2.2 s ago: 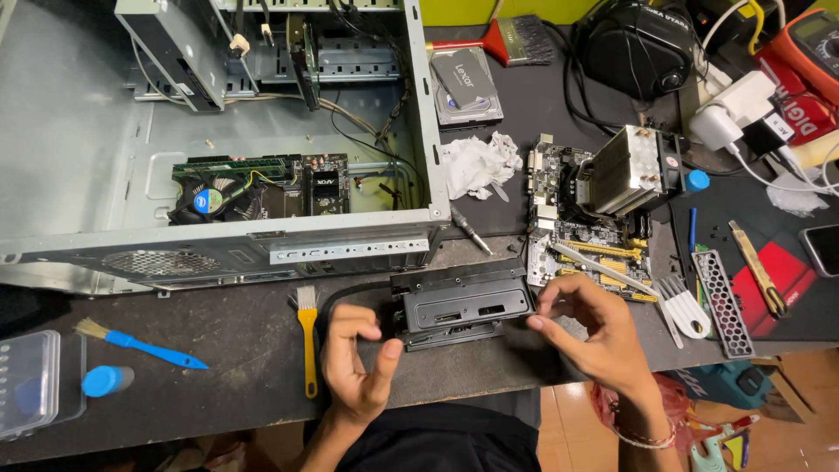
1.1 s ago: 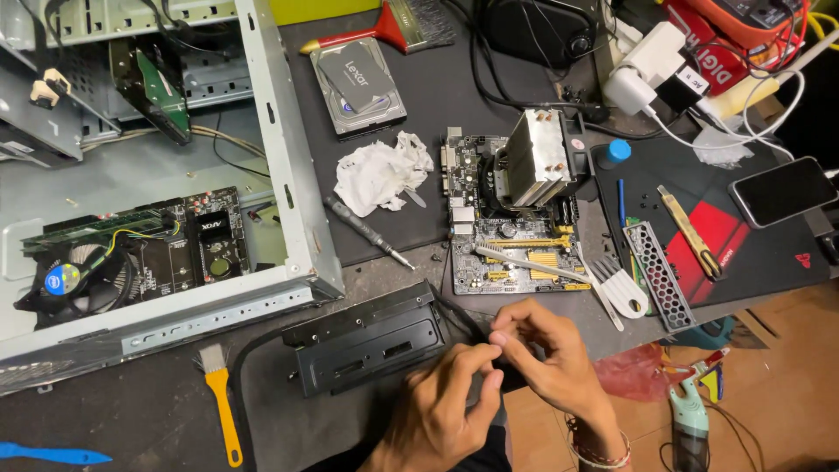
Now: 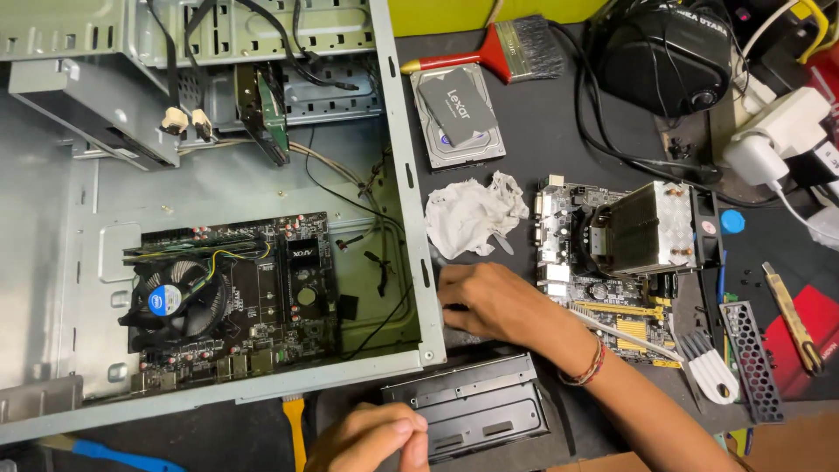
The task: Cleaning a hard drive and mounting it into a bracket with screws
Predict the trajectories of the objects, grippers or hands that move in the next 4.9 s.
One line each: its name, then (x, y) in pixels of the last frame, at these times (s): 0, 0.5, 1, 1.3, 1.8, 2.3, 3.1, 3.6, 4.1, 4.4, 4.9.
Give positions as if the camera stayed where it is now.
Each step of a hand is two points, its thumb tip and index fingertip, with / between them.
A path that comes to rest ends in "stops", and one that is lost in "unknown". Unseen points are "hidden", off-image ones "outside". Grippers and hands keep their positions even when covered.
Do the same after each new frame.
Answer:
gray precision screwdriver: (455, 284) (455, 284) (455, 284) (440, 269) (492, 267) outside outside outside outside outside outside
left hand: (415, 425)/(402, 421) (443, 424)/(440, 422) (456, 433)/(453, 424) (496, 440)/(491, 427) outside/(507, 465) outside outside outside outside outside outside
right hand: (439, 318)/(460, 321) (449, 326)/(454, 310) (467, 305)/(470, 306) (462, 318)/(469, 297) (528, 311)/(526, 306) outside outside outside outside outside outside

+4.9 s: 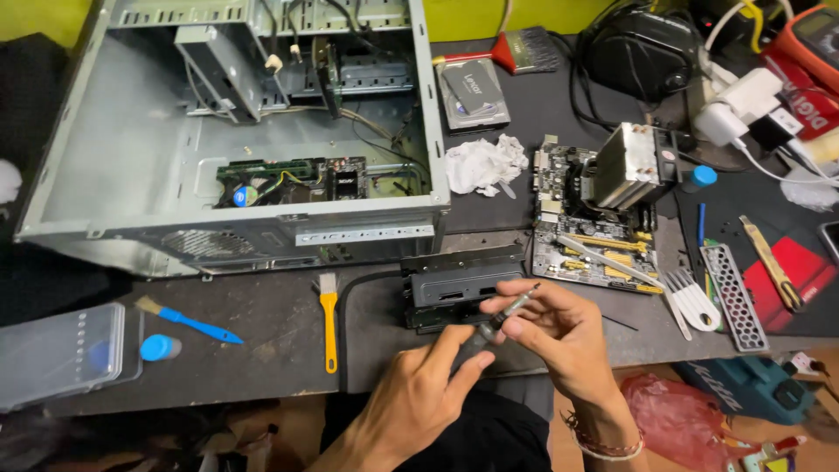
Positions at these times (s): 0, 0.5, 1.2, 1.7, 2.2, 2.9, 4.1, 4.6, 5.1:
gray precision screwdriver: (485, 333) (540, 283) (539, 207) (494, 181) (472, 209) (474, 223) (496, 239) (475, 264) hidden
small screw: (537, 286) (504, 233) (459, 245) (467, 251) (460, 267) (462, 267) hidden hidden hidden
left hand: (485, 361)/(476, 338) (419, 307)/(396, 291) (419, 306)/(413, 288) (419, 308)/(416, 291) stops
right hand: (506, 322)/(500, 289) (530, 267)/(519, 282) (552, 220)/(525, 213) (496, 209)/(489, 143) (470, 230)/(467, 191) (475, 236)/(480, 204) (509, 249)/(488, 240) (480, 262)/(508, 226) (452, 255)/(472, 255)

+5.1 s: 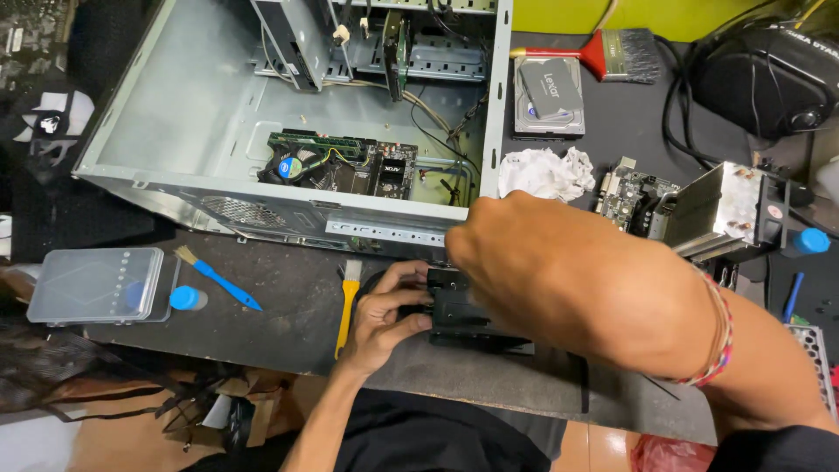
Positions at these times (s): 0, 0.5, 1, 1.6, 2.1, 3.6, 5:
black metal drive bracket with hard drive: (469, 315) (468, 317) (462, 322) (462, 322) (462, 322) (519, 311) (527, 314)
gray precision screwdriver: hidden hidden hidden (500, 299) (496, 308) (529, 289) (537, 293)
left hand: (430, 320)/(436, 307) (431, 319)/(436, 305) (391, 305)/(391, 292) (440, 444)/(466, 430) outside/(425, 381) (522, 296)/(542, 269) (540, 295)/(558, 263)
right hand: (478, 283)/(501, 287) (506, 293)/(531, 312) (486, 292)/(522, 294) (529, 291)/(545, 286) (531, 294)/(527, 289) (517, 328)/(545, 299) (515, 329)/(545, 301)

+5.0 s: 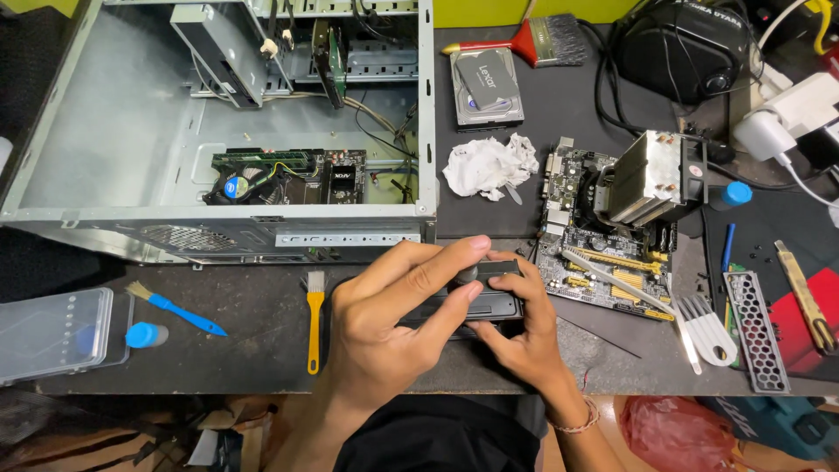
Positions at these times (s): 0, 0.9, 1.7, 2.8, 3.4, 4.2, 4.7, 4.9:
black metal drive bracket with hard drive: (478, 299) (475, 295) (458, 303) (457, 291) (434, 311) (442, 289) (469, 293) (469, 293)
gray precision screwdriver: (465, 275) (459, 279) (351, 274) hidden hidden hidden (383, 286) (486, 262)
left hand: (471, 277)/(479, 244) (480, 280)/(467, 239) (383, 276)/(288, 226) (342, 276)/(356, 294) (358, 286)/(368, 300) (369, 290)/(376, 297) (408, 286)/(413, 246) (490, 273)/(492, 231)
right hand: (472, 315)/(494, 283) (474, 317)/(492, 286) (464, 331)/(496, 265) (367, 313)/(371, 296) (464, 351)/(479, 283) (485, 311)/(505, 283) (535, 298)/(535, 299) (553, 299)/(562, 296)

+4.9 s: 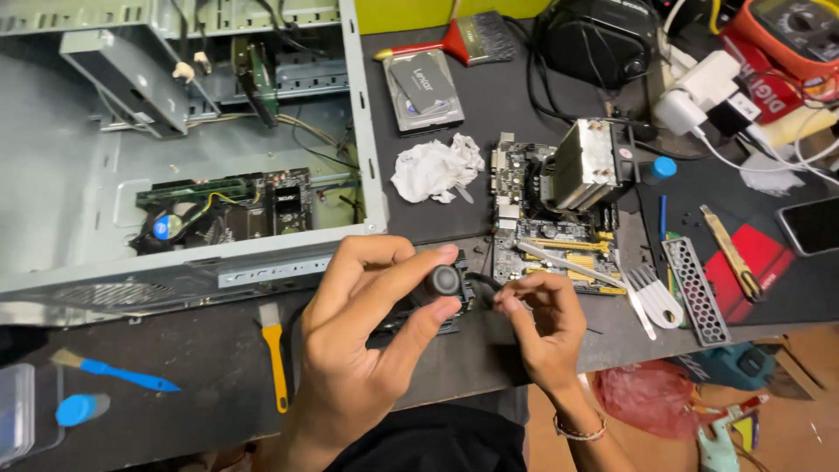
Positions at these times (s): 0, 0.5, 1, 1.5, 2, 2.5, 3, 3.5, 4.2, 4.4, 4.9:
gray precision screwdriver: (440, 283) (449, 254) (451, 245) (420, 283) (434, 233) (444, 230) (425, 273) (408, 294) (384, 307) (364, 317) (318, 291)
small screw: hidden hidden hidden hidden (459, 235) (479, 240) (500, 245) (497, 255) (478, 273) (460, 282) (400, 312)
left hand: (446, 295)/(442, 251) (474, 254)/(470, 228) (464, 247)/(468, 227) (443, 266)/(443, 253) (442, 236)/(452, 216) (441, 251)/(437, 237) (402, 301)/(389, 284) (377, 326)/(360, 307) (353, 333)/(339, 309) (363, 328)/(327, 308) (337, 297)/(275, 251)
right hand: (515, 297)/(522, 293) (493, 284)/(492, 251) (500, 264)/(476, 257) (457, 247)/(447, 232) (463, 232)/(462, 230) (490, 240)/(485, 228) (502, 252)/(496, 239) (498, 261)/(492, 246) (480, 281)/(473, 269) (459, 292)/(454, 278) (476, 266)/(469, 254)

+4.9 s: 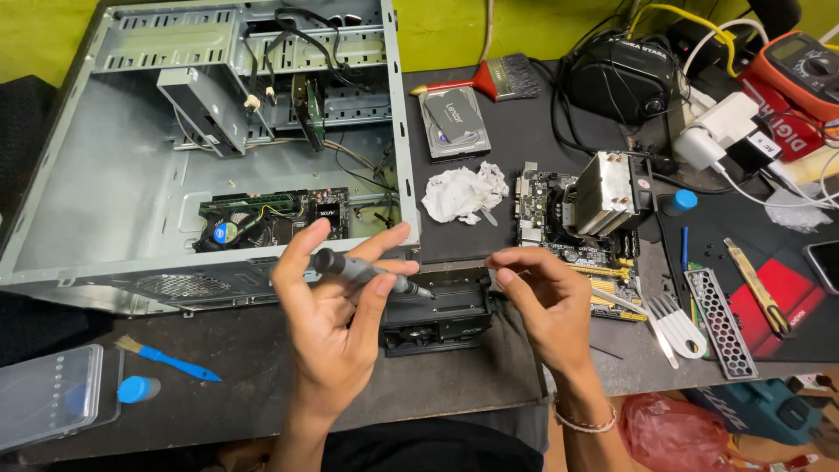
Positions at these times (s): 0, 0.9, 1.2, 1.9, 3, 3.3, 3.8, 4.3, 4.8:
gray precision screwdriver: (368, 274) (409, 283) (421, 280) (419, 282) (426, 273) (422, 274) (430, 274) (433, 270) (435, 266)
small screw: (434, 296) (437, 315) (437, 315) (437, 315) (438, 312) (439, 311) hidden hidden hidden
left hand: (383, 281)/(338, 238) (420, 291)/(407, 245) (436, 295)/(432, 246) (411, 287)/(423, 239) (459, 283)/(419, 245) (419, 274)/(412, 240) (420, 279)/(424, 240) (450, 278)/(430, 236) (450, 276)/(434, 238)
right hand: (499, 272)/(493, 262) (477, 315)/(460, 283) (476, 315)/(460, 285) (478, 315)/(461, 284) (512, 289)/(492, 270) stops

